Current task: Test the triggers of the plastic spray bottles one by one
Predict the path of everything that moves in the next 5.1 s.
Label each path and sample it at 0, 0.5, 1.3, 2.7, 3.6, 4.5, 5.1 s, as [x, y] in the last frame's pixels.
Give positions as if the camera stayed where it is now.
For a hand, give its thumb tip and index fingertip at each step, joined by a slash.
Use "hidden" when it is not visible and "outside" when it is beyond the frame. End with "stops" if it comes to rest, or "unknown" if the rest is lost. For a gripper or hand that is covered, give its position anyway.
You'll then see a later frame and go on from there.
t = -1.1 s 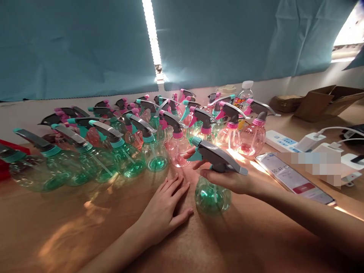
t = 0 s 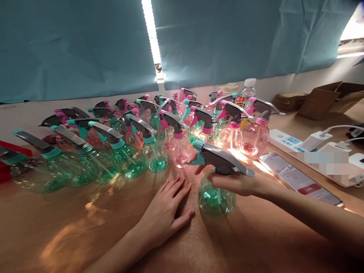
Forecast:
right hand: [205, 179]/[185, 162] [214, 179]/[217, 173] [205, 175]/[187, 157] [205, 174]/[185, 153] [206, 176]/[199, 174] [206, 173]/[187, 152] [204, 172]/[179, 152]

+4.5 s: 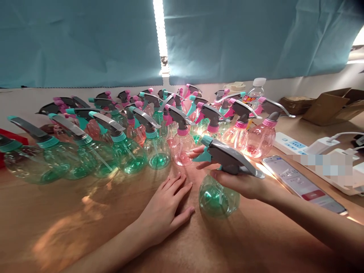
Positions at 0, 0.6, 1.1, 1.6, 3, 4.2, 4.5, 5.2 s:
right hand: [211, 172]/[193, 150] [209, 171]/[185, 148] [198, 173]/[188, 153] [203, 175]/[189, 148] [200, 175]/[186, 149] [203, 175]/[191, 150] [202, 174]/[186, 151] [207, 176]/[213, 177]

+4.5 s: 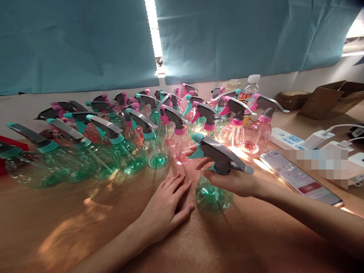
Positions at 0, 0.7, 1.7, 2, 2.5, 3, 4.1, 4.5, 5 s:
green spray bottle with grey trigger head: [216, 182] [217, 183] [205, 194] [167, 221] outside outside outside outside outside
green spray bottle with grey trigger head: [29, 165] [29, 165] [29, 165] [29, 165] [29, 165] [32, 175] [49, 173] [45, 178] [64, 248]
left hand: [192, 206]/[192, 182] [191, 205]/[192, 182] [194, 225]/[192, 184] [177, 257]/[165, 201] unknown
right hand: [199, 172]/[182, 150] [204, 173]/[209, 174] [194, 180]/[177, 157] [150, 209]/[135, 188] unknown

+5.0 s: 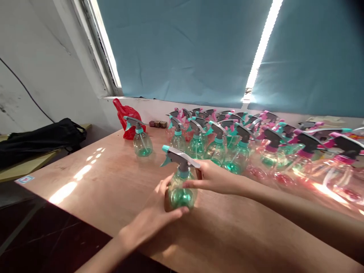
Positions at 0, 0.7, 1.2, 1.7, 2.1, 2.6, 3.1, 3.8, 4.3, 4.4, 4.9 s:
green spray bottle with grey trigger head: [183, 186] [291, 212] [284, 203] [289, 204] [294, 204] [295, 206] [294, 206] [293, 205] [300, 191] stops
left hand: [185, 208]/[176, 176] [316, 253]/[290, 190] [310, 242]/[280, 184] [310, 237]/[283, 180] [304, 238]/[286, 184] [298, 239]/[283, 189] [298, 238]/[282, 184] [291, 234]/[277, 190] [270, 219]/[262, 189] [269, 218]/[261, 189] [264, 215]/[258, 188]
right hand: [182, 187]/[182, 174] [300, 192]/[282, 177] [292, 178]/[281, 172] [296, 178]/[278, 172] [303, 176]/[293, 173] [304, 175]/[303, 179] [307, 179]/[288, 168] [300, 177]/[288, 166] [299, 168]/[285, 158] [298, 168]/[285, 159] [300, 170]/[288, 159]

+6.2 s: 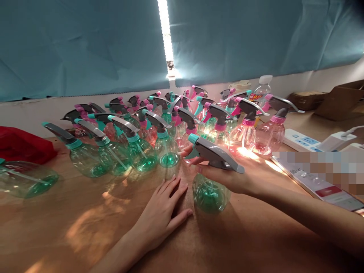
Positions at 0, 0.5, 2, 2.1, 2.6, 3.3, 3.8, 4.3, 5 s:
right hand: [197, 168]/[181, 152] [196, 171]/[178, 151] [200, 172]/[184, 157] [200, 171]/[184, 159] [201, 170]/[195, 163] [197, 175]/[176, 152] [197, 174]/[177, 156] [195, 175]/[184, 168] [198, 174]/[178, 157]

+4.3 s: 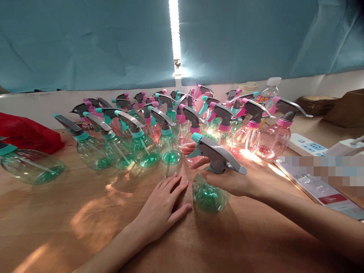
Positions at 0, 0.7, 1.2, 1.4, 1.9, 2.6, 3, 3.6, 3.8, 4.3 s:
right hand: [197, 172]/[186, 165] [199, 172]/[181, 154] [203, 171]/[198, 171] [202, 173]/[196, 163] [205, 173]/[194, 166] [202, 169]/[182, 147] [200, 170]/[183, 149] [201, 170]/[184, 147] [202, 170]/[186, 148] [203, 172]/[192, 157]

